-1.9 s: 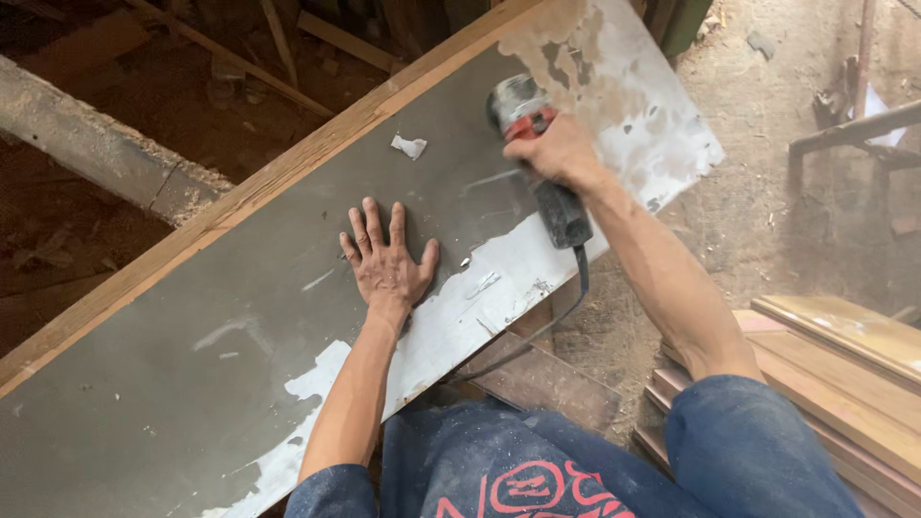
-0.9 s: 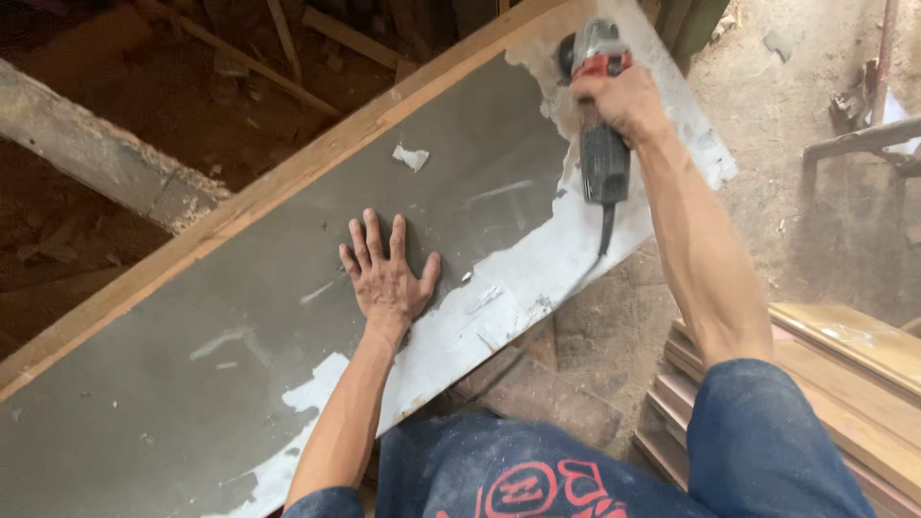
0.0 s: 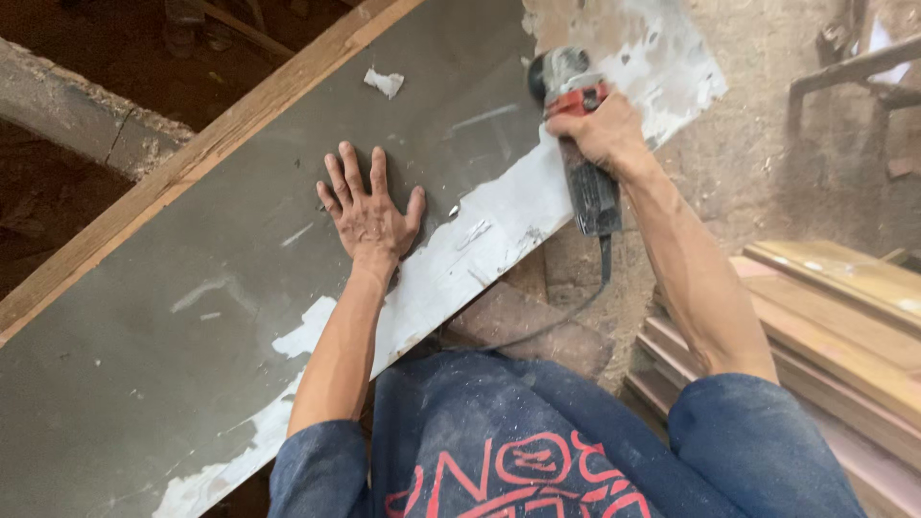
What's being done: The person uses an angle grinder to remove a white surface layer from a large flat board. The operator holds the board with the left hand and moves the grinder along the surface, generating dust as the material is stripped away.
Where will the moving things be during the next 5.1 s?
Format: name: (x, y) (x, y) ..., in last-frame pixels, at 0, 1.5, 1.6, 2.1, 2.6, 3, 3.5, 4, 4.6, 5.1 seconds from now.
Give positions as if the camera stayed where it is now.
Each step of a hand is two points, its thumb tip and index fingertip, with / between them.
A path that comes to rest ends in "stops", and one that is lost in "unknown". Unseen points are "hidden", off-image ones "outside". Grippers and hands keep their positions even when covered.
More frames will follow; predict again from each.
red and black corded angle grinder: (583, 141) (596, 121) (577, 129) (595, 93) (561, 98) (554, 84) (559, 53) (566, 23) (567, 38) (542, 55)
right hand: (557, 124)/(581, 109) (557, 109)/(574, 97) (552, 107)/(574, 85) (561, 79)/(569, 76) (534, 73)/(542, 53) (526, 57)/(532, 43) (513, 48)/(527, 44) outside (525, 17)/(538, 6) (513, 28)/(525, 13)

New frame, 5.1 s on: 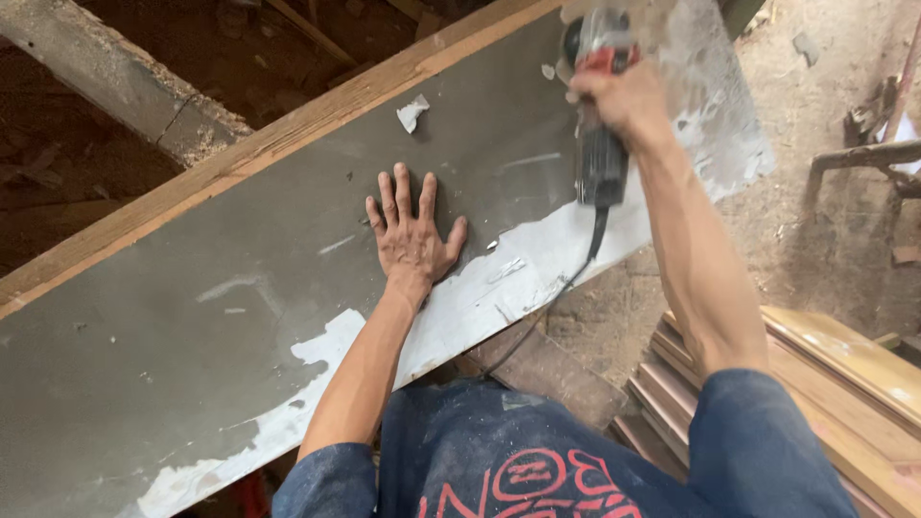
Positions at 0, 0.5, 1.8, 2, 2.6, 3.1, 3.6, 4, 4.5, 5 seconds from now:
red and black corded angle grinder: (602, 108) (582, 72) (619, 211) (614, 224) (561, 261) (547, 259) (514, 282) (501, 266) (607, 222) (564, 222)
left hand: (462, 223)/(429, 175) (464, 222)/(429, 174) (455, 224)/(422, 177) (455, 223)/(422, 174) (440, 200)/(417, 161) (364, 268)/(340, 236) (364, 271)/(339, 238) (376, 272)/(340, 237) (393, 268)/(344, 230) (403, 259)/(354, 217)
right hand: (579, 79)/(592, 66) (549, 44)/(559, 32) (591, 196)/(612, 188) (584, 214)/(593, 203) (538, 253)/(575, 217) (512, 260)/(543, 228) (488, 275)/(529, 241) (477, 253)/(514, 213) (578, 208)/(596, 199) (539, 214)/(560, 191)

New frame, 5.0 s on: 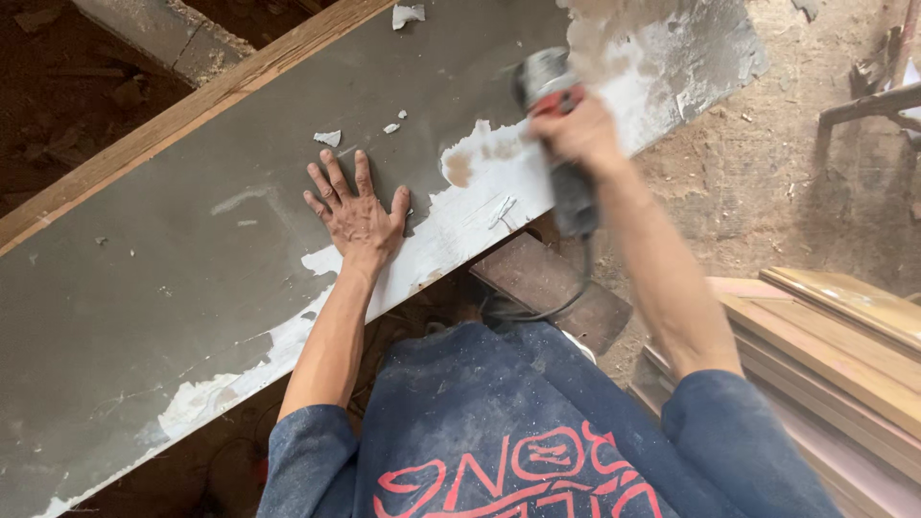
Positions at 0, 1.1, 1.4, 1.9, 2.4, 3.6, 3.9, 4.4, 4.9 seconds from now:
red and black corded angle grinder: (561, 141) (579, 101) (570, 124) (607, 92) (612, 50) (586, 50) (572, 89) (505, 119) (483, 127)
left hand: (406, 193)/(358, 153) (416, 187)/(367, 146) (417, 188)/(369, 144) (422, 170)/(372, 128) (423, 173)/(373, 129) (424, 176)/(376, 134) (423, 174)/(374, 131) (420, 162)/(368, 118) (374, 146)/(350, 108)
right hand: (536, 131)/(556, 113) (554, 84)/(574, 66) (543, 114)/(560, 94) (577, 82)/(594, 67) (583, 22)/(597, 15) (559, 29)/(576, 27) (543, 76)/(570, 62) (476, 117)/(496, 95) (453, 130)/(464, 110)

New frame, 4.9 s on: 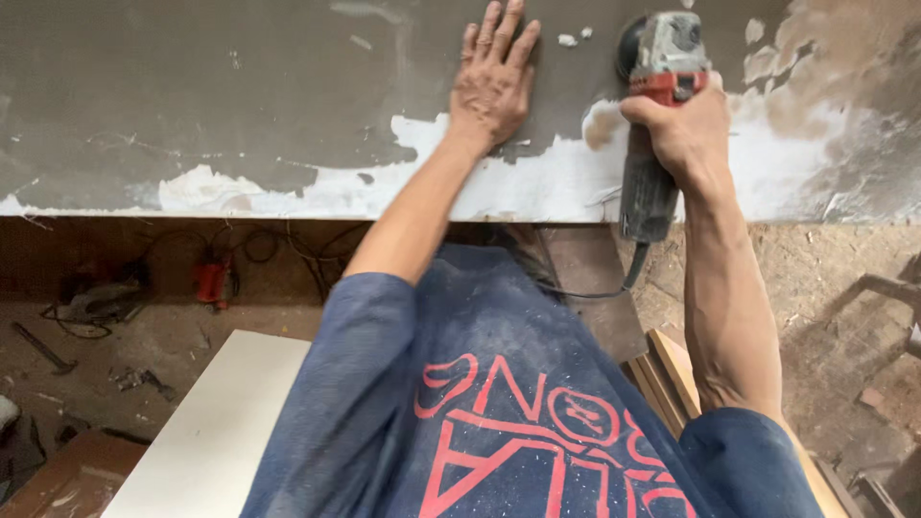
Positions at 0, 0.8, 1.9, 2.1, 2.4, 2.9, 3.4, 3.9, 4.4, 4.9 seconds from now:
red and black corded angle grinder: (658, 125) (522, 216) (580, 186) (549, 188) (600, 185) (718, 169) (763, 158) (734, 168) (759, 163) (673, 227)
left hand: (528, 65)/(535, 7) (418, 132)/(401, 86) (432, 127)/(405, 76) (435, 125)/(404, 71) (440, 136)/(403, 78) (464, 137)/(430, 74) (469, 138)/(435, 73) (501, 128)/(477, 52) (498, 132)/(473, 59) (478, 138)/(451, 70)
right hand: (630, 108)/(649, 92) (496, 212)/(551, 180) (546, 170)/(590, 150) (518, 181)/(562, 154) (570, 167)/(614, 160) (701, 142)/(747, 138) (752, 127)/(778, 138) (732, 139)/(766, 146) (743, 128)/(763, 135) (657, 210)/(704, 197)

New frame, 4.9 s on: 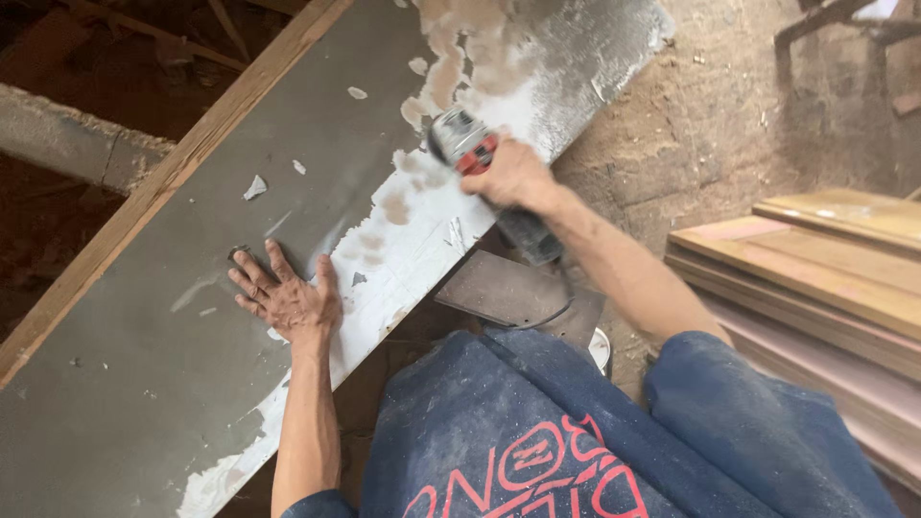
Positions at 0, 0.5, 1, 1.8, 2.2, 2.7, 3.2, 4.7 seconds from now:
red and black corded angle grinder: (497, 184) (632, 126) (606, 161) (608, 170) (652, 96) (647, 76) (610, 102) (502, 116)
left hand: (326, 261)/(270, 242) (321, 268)/(262, 249) (389, 245)/(338, 218) (387, 249)/(333, 220) (385, 250)/(329, 218) (386, 248)/(331, 217) (386, 246)/(331, 216) (347, 233)/(290, 211)
right hand: (468, 189)/(498, 146) (609, 113)/(639, 91) (579, 153)/(621, 122) (585, 161)/(618, 132) (636, 67)/(650, 67) (633, 50)/(638, 55) (592, 90)/(604, 73) (466, 117)/(480, 103)

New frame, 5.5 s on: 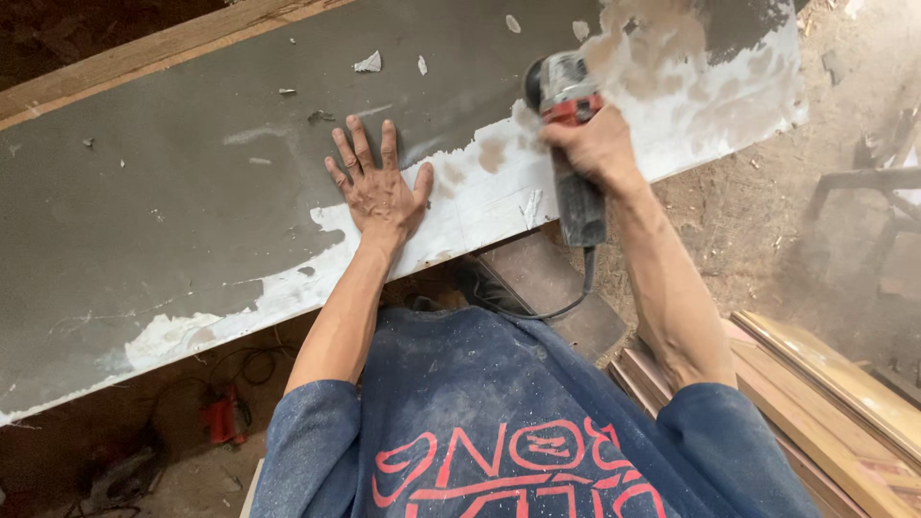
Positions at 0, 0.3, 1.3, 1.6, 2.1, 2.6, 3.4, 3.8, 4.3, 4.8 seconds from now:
red and black corded angle grinder: (573, 148) (593, 142) (594, 119) (620, 84) (646, 66) (569, 135) (612, 59) (559, 27) (435, 153) (386, 211)
left hand: (428, 169)/(386, 122) (429, 167)/(386, 118) (449, 156)/(408, 103) (452, 155)/(411, 99) (453, 156)/(413, 102) (455, 147)/(414, 91) (458, 140)/(417, 81) (450, 108)/(408, 57) (290, 203)/(216, 194) (246, 251)/(176, 251)
right hand: (554, 132)/(576, 115) (563, 130)/(582, 111) (564, 108)/(585, 92) (594, 65)/(630, 47) (626, 33)/(638, 31) (540, 124)/(560, 110) (585, 31)/(593, 22) (532, 13)/outside (404, 156)/(422, 118) (358, 221)/(376, 200)

